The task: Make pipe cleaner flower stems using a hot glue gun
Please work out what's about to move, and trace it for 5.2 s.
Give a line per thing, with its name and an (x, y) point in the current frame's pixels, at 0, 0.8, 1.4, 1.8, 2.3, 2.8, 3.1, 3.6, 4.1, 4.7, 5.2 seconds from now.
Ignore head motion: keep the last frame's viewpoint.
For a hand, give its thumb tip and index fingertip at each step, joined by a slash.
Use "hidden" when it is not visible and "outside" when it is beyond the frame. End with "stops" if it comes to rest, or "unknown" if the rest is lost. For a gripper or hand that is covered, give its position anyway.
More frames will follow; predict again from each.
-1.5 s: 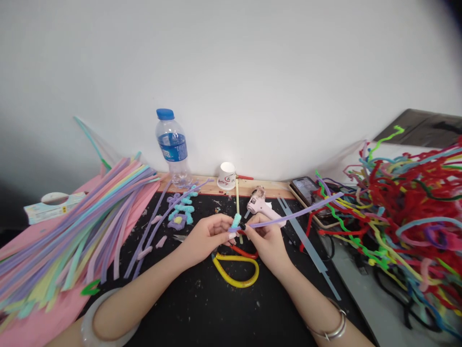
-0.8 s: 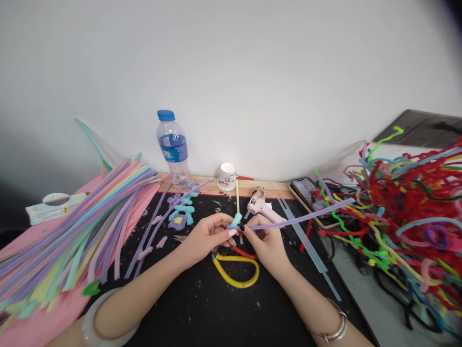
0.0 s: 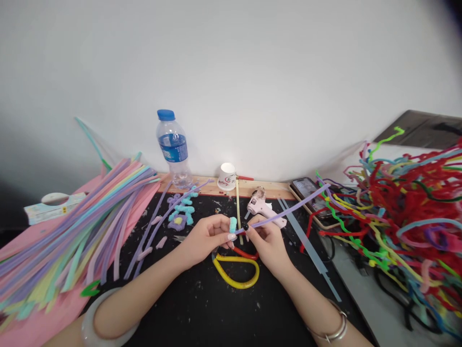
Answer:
purple pipe cleaner with a teal tip: (279, 216) (302, 217) (299, 232) (294, 222) (279, 207) (257, 198) (242, 186) (237, 179) (233, 186) stops
pale pink hot glue gun: (261, 206) (261, 206) (261, 206) (261, 206) (261, 206) (261, 206) (261, 206) (272, 202) (258, 220) stops
left hand: (237, 237)/(233, 233) (230, 218)/(234, 217) (231, 218)/(230, 215) (235, 231)/(233, 227) (238, 237)/(234, 234) (230, 222)/(225, 223) (227, 218)/(222, 218) (220, 216)/(217, 215) stops
right hand: (245, 226)/(247, 234) (252, 219)/(251, 221) (250, 221)/(246, 222) (251, 220)/(246, 224) (251, 218)/(248, 222) (265, 210)/(265, 200) (267, 219)/(268, 203) (268, 212)/(265, 212) (252, 230)/(250, 232) (253, 229)/(255, 236) (251, 230)/(254, 238)

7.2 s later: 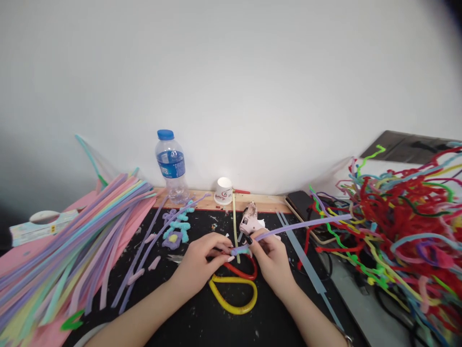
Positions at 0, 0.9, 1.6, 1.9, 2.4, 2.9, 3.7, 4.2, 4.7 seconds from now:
purple pipe cleaner with a teal tip: (285, 228) (297, 260) (266, 282) (271, 279) (266, 280) (266, 282) (272, 277) (275, 280) (279, 282)
left hand: (228, 256)/(232, 248) (227, 250)/(231, 259) (223, 240)/(225, 256) (224, 242)/(227, 254) (222, 248)/(230, 246) (224, 244)/(228, 256) (221, 244)/(228, 237) (226, 245)/(228, 241) (228, 245)/(225, 248)
right hand: (250, 239)/(249, 246) (244, 246)/(242, 254) (241, 258)/(231, 255) (243, 255)/(236, 250) (242, 253)/(240, 267) (241, 252)/(238, 264) (244, 248)/(243, 262) stops

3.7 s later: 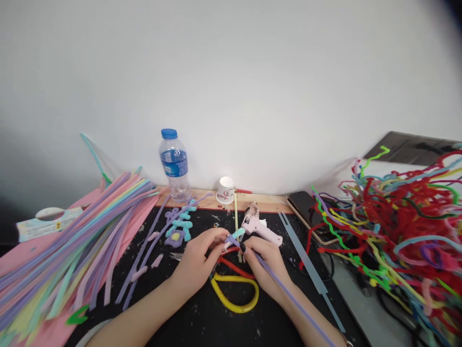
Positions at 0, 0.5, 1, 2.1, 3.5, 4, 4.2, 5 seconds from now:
purple pipe cleaner with a teal tip: (274, 277) (277, 280) (281, 282) (275, 283) (286, 281) stops
left hand: (223, 243)/(230, 236) (228, 244)/(230, 240) (230, 245)/(228, 247) (235, 244)/(229, 257) (221, 231)/(212, 255) (229, 240)/(220, 252) (223, 233)/(218, 252) (222, 230)/(224, 243)
right hand: (246, 248)/(245, 262) (245, 249)/(245, 263) (245, 248)/(244, 262) (243, 252)/(242, 264) (252, 243)/(246, 245) stops

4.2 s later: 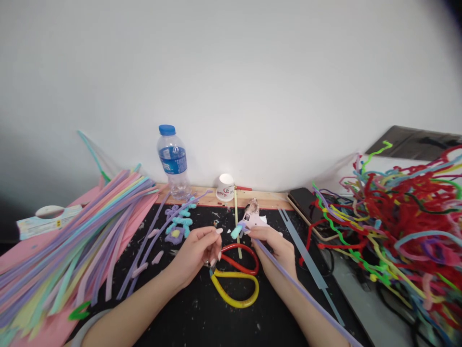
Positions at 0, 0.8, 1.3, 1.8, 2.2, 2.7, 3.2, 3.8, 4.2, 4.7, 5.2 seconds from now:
purple pipe cleaner with a teal tip: (285, 274) (286, 274) (289, 275) (288, 275) (287, 273) (281, 281) (253, 269) (250, 264) (248, 261) (249, 263) (251, 268)
pale pink hot glue gun: (256, 219) (256, 219) (256, 219) (256, 219) (256, 219) (256, 219) (255, 221) (267, 221) (257, 232) stops
left hand: (223, 230)/(218, 248) (221, 227)/(224, 239) (226, 234)/(223, 238) (221, 225)/(224, 233) (225, 228)/(216, 242) (231, 236)/(232, 234) (225, 228)/(224, 228) (219, 226)/(219, 224) (220, 226)/(215, 226) (221, 226)/(216, 228) (222, 230)/(216, 233)
right hand: (255, 237)/(247, 237) (255, 238)/(247, 238) (254, 237)/(248, 236) (255, 236)/(248, 234) (255, 236)/(249, 234) (247, 243)/(237, 241) (264, 230)/(265, 213) (259, 230)/(258, 225) (251, 241)/(253, 242) (251, 239)/(253, 243) (251, 239)/(254, 246)

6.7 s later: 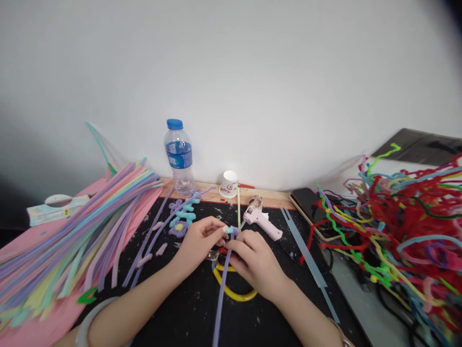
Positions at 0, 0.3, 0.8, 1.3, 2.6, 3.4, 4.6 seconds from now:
purple pipe cleaner with a teal tip: (223, 284) (274, 271) (284, 251) (272, 286) (284, 231) (280, 225) (291, 260)
left hand: (229, 229)/(228, 231) (231, 232)/(230, 234) (232, 237)/(233, 239) (228, 232)/(226, 231) (231, 247)/(234, 253) (234, 242)/(236, 239) (234, 237)/(238, 245)
right hand: (232, 255)/(226, 250) (245, 245)/(239, 246) (247, 246)/(243, 249) (244, 250)/(239, 254) (250, 239)/(246, 244) (250, 237)/(249, 245) (244, 242)/(246, 252)

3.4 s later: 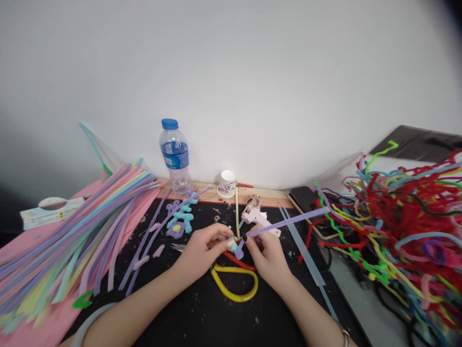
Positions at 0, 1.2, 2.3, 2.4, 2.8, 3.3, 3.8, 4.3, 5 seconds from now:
purple pipe cleaner with a teal tip: (278, 225) (289, 260) (285, 264) (285, 264) (284, 271) (284, 268) (285, 267) (260, 282) (236, 273)
left hand: (232, 242)/(234, 240) (231, 237)/(236, 245) (233, 242)/(235, 233) (234, 243)/(234, 233) (234, 243)/(234, 233) (235, 242)/(235, 235) (228, 231)/(229, 225) (232, 230)/(229, 247) (228, 228)/(224, 230)
right hand: (247, 237)/(246, 245) (242, 242)/(243, 253) (239, 242)/(242, 250) (238, 242)/(242, 250) (240, 243)/(241, 249) (242, 242)/(239, 246) (252, 232)/(248, 233) (244, 247)/(232, 241) (263, 225)/(260, 212)

